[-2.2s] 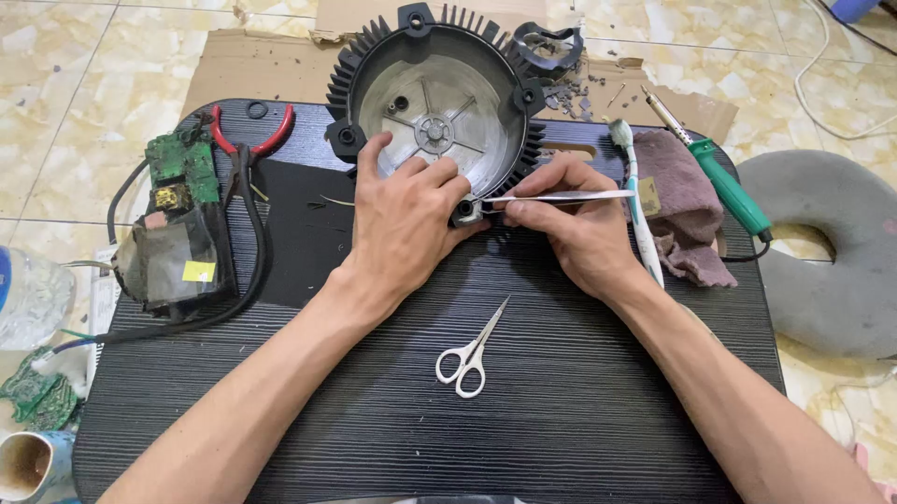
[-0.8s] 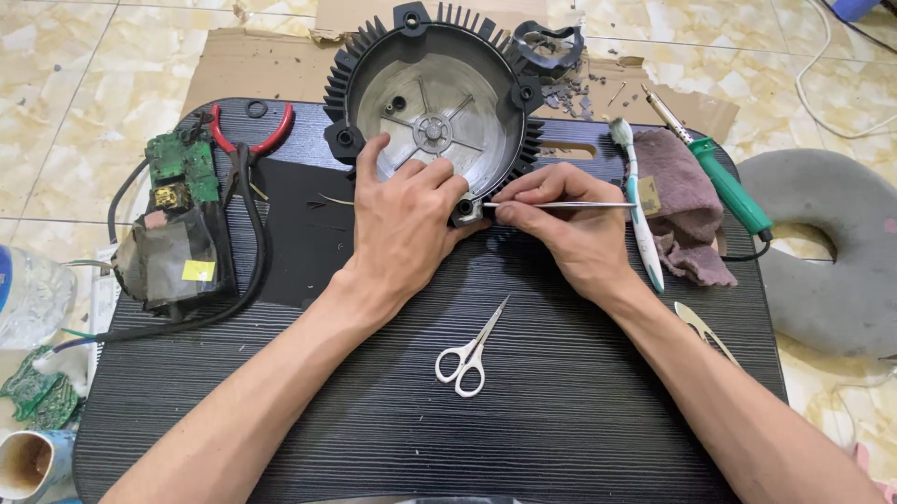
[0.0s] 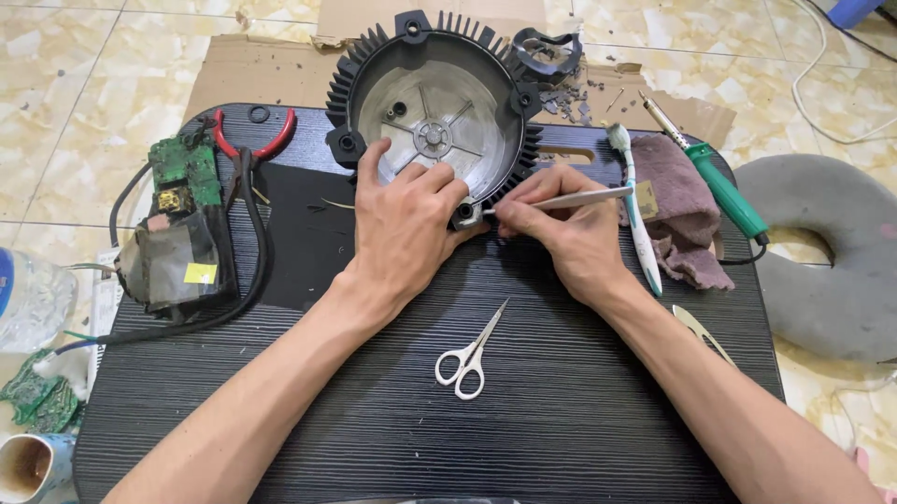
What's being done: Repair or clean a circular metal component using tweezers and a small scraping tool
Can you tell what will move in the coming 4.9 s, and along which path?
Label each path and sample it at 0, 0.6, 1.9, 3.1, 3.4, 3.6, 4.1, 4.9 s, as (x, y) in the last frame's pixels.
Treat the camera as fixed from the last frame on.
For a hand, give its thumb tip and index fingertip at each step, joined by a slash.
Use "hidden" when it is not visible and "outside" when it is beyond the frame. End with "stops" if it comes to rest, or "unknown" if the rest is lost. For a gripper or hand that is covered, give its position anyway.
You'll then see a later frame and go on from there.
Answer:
right hand: (496, 211)/(522, 213) (511, 196)/(538, 204) (498, 208)/(527, 212) (501, 202)/(527, 207) (495, 209)/(524, 214) (503, 195)/(528, 205) (501, 203)/(527, 209) (520, 187)/(545, 201)

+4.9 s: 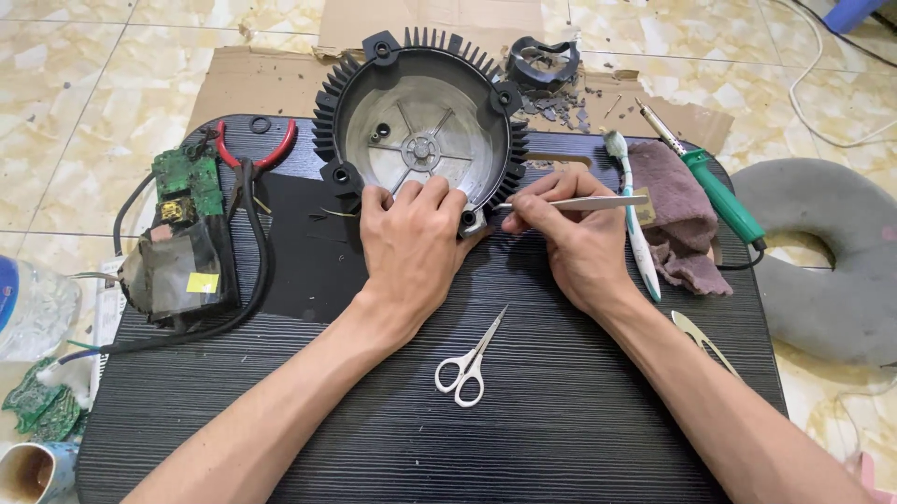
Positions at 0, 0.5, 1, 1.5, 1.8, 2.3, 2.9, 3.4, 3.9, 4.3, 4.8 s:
black finned circular metal housing: (421, 132) (404, 149) (400, 148) (407, 141) (405, 143) (391, 139) stops
metal tweezers: (575, 203) (581, 203) (549, 195) (500, 212) (486, 217) (486, 219) (481, 221) (488, 212) (483, 217) (483, 219) (488, 211)
left hand: (484, 231)/(456, 212) (469, 243)/(449, 203) (372, 186)/(326, 145) (369, 189)/(291, 136) (358, 204)/(291, 137) (350, 207)/(276, 138) (352, 206)/(278, 142) stops
right hand: (517, 195)/(543, 209) (538, 205)/(533, 179) (553, 230)/(542, 146) (504, 225)/(495, 215) (498, 225)/(487, 222) (504, 229)/(490, 232) (503, 230)/(482, 230) (508, 222)/(490, 221) (504, 226)/(483, 226) (497, 224)/(487, 226) (500, 220)/(491, 220)

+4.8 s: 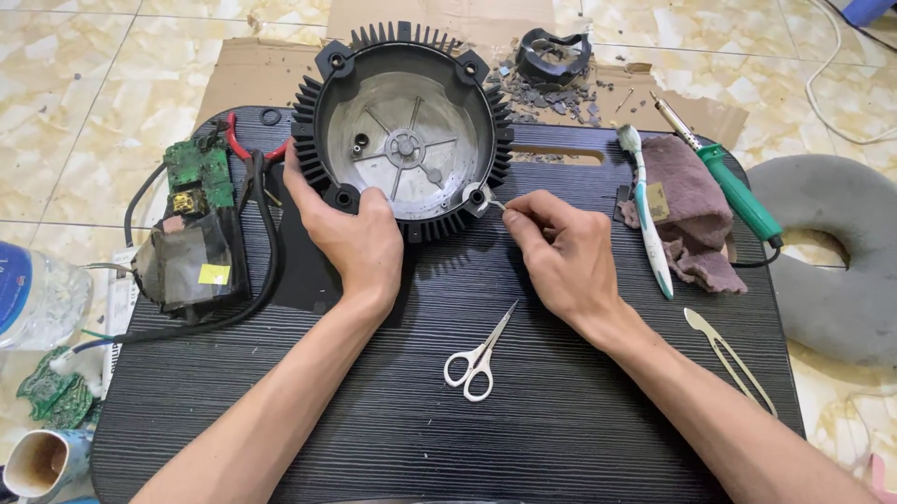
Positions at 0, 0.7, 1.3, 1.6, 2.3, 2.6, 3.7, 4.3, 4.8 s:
metal tweezers: (500, 206) (498, 209) (493, 213) (497, 210) (496, 212) (497, 214) (494, 226) (498, 217) (509, 198)
left hand: (364, 203)/(286, 138) (364, 203)/(286, 138) (361, 203)/(283, 139) (363, 203)/(283, 139) (364, 203)/(285, 138) (365, 203)/(286, 141) (367, 198)/(297, 137) (368, 204)/(297, 143) (493, 245)/(435, 208)
right hand: (512, 214)/(503, 215) (509, 217)/(498, 217) (504, 223)/(495, 223) (507, 218)/(498, 220) (508, 222)/(501, 224) (505, 226)/(497, 227) (507, 237)/(494, 238) (510, 227)/(503, 230) (519, 209)/(520, 214)

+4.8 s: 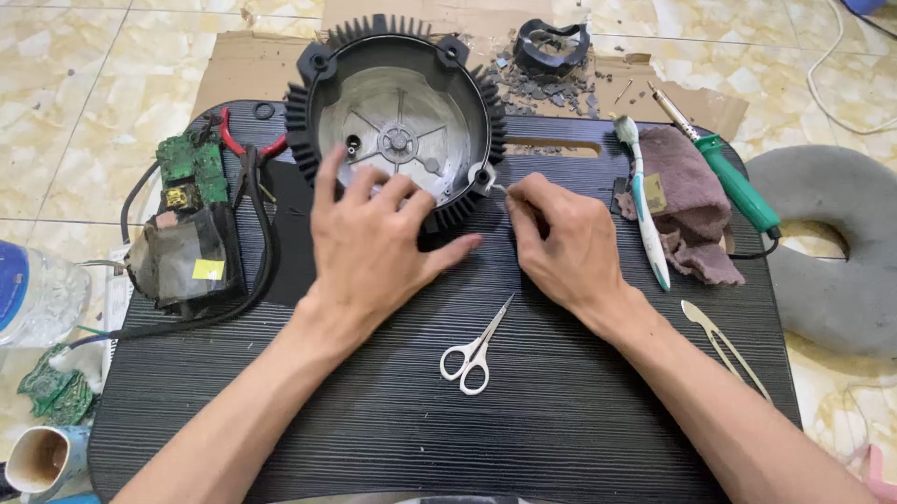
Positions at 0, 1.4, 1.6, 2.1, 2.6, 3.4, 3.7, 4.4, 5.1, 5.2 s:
metal tweezers: (502, 189) (501, 184) (479, 216) (490, 198) (490, 196) (493, 186) stops
left hand: (485, 236)/(427, 200) (456, 226)/(442, 205) (459, 227)/(445, 206) (460, 226)/(445, 205) (460, 226)/(442, 208) (456, 222)/(445, 206) (460, 224)/(446, 204) (459, 229)/(446, 208) (369, 174)/(269, 102) (355, 162)/(270, 126)
right hand: (512, 200)/(512, 205) (511, 195)/(509, 198) (495, 225)/(489, 234) (502, 208)/(496, 214) (504, 207)/(493, 210) (504, 198)/(498, 203) (502, 197)/(499, 206) (501, 200)/(491, 195) (503, 199)/(495, 191) (504, 200)/(491, 197)

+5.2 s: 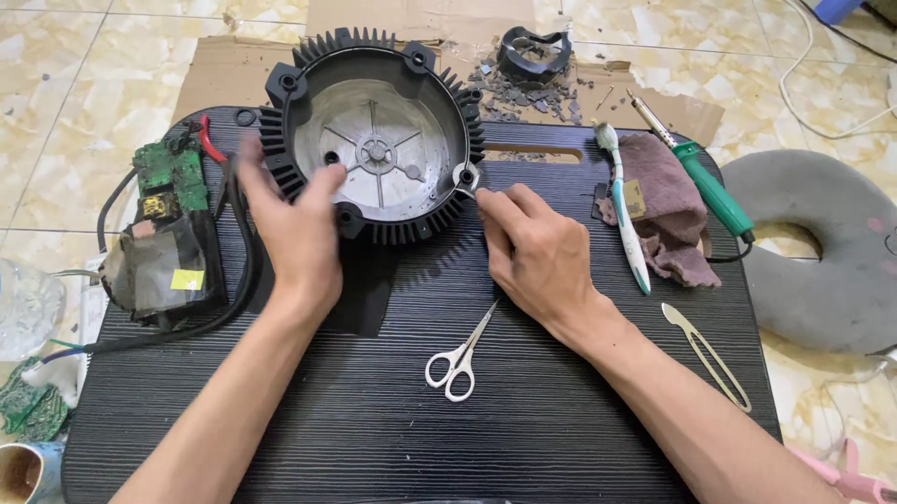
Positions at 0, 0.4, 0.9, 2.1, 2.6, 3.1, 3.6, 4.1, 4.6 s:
black finned circular metal housing: (371, 136) (366, 141) (380, 136) stops
metal tweezers: (471, 193) (466, 198) (475, 180) (411, 228) (443, 217) (409, 227) (421, 229) (488, 184) (478, 183)
left hand: (338, 170)/(252, 134) (336, 200)/(306, 169) (364, 172)/(300, 158) (349, 198)/(287, 168) (350, 195)/(281, 170) (355, 198)/(289, 170) (351, 195)/(285, 167) (357, 200)/(289, 167) (349, 194)/(276, 168)
right hand: (488, 207)/(475, 205) (481, 211)/(473, 207) (495, 191)/(481, 190) (443, 266)/(416, 231) (475, 252)/(451, 216) (442, 275)/(417, 231) (452, 271)/(424, 236) (518, 209)/(492, 195) (509, 206)/(484, 199)

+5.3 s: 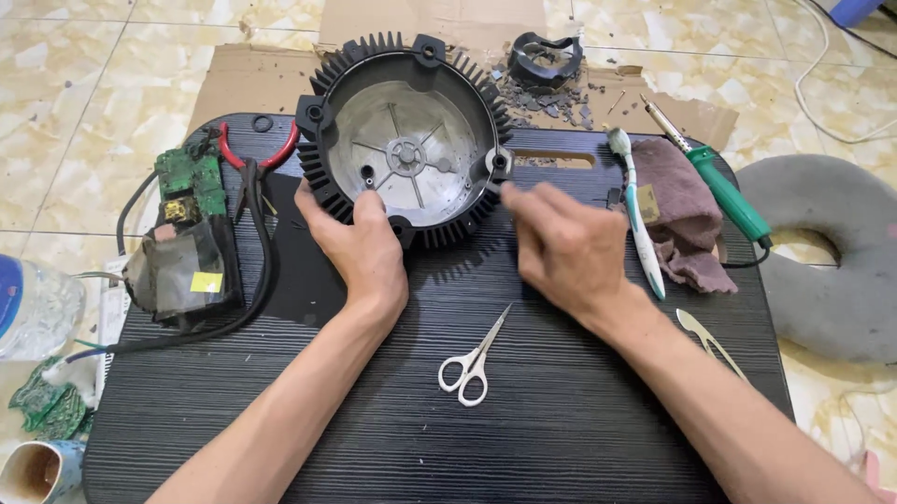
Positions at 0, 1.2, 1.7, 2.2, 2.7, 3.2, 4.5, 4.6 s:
black finned circular metal housing: (404, 140) (405, 141) (406, 139) (408, 139) (410, 136) (416, 134) (388, 120) (388, 118)
metal tweezers: (495, 186) (461, 220) (488, 198) (531, 223) (561, 186) (562, 203) (511, 243) (499, 237)
left hand: (368, 197)/(297, 167) (369, 202)/(308, 167) (373, 202)/(311, 168) (376, 201)/(310, 167) (387, 174)/(327, 160) (359, 106)/(353, 114) (351, 191)/(301, 149) (349, 186)/(290, 150)
right hand: (525, 210)/(499, 207) (494, 249)/(465, 228) (517, 227)/(488, 216) (539, 213)/(505, 193) (537, 178)/(514, 168) (508, 196)/(516, 200) (469, 211)/(487, 232) (456, 209)/(476, 229)

